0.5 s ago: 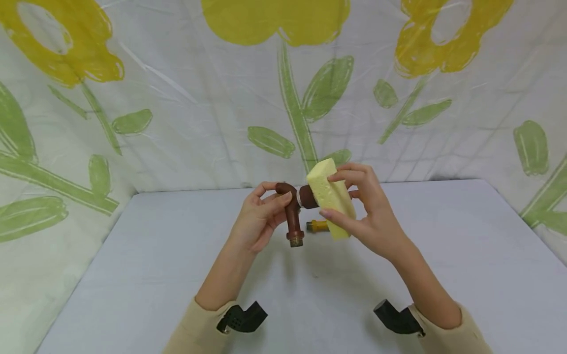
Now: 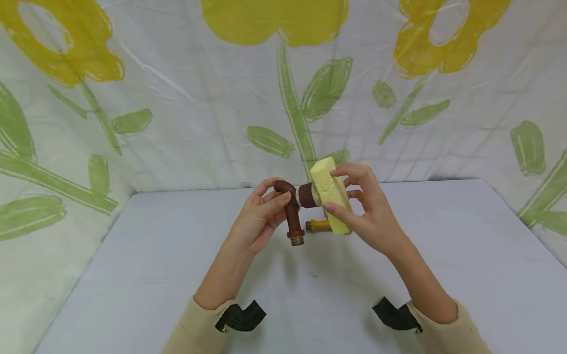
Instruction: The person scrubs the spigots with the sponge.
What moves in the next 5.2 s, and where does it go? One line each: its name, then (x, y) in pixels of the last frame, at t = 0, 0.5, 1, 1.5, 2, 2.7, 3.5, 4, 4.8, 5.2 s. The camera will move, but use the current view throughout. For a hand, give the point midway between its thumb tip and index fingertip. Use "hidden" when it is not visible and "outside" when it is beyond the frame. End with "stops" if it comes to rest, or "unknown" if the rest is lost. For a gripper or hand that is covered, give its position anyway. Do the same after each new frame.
brown spigot: (294, 206) (283, 198) (279, 199) (278, 200) (271, 210) (271, 212) (274, 218) stops
yellow sponge: (331, 196) (337, 193) (360, 196) (380, 199) (392, 205) (392, 209) (389, 217) stops
left hand: (282, 190) (272, 182) (267, 182) (267, 192) (269, 198) (270, 207) (274, 214) (275, 216) (264, 207) (236, 199)
right hand: (327, 190) (331, 186) (352, 189) (373, 191) (385, 193) (383, 199) (381, 206) (380, 208) (405, 199) (413, 195)

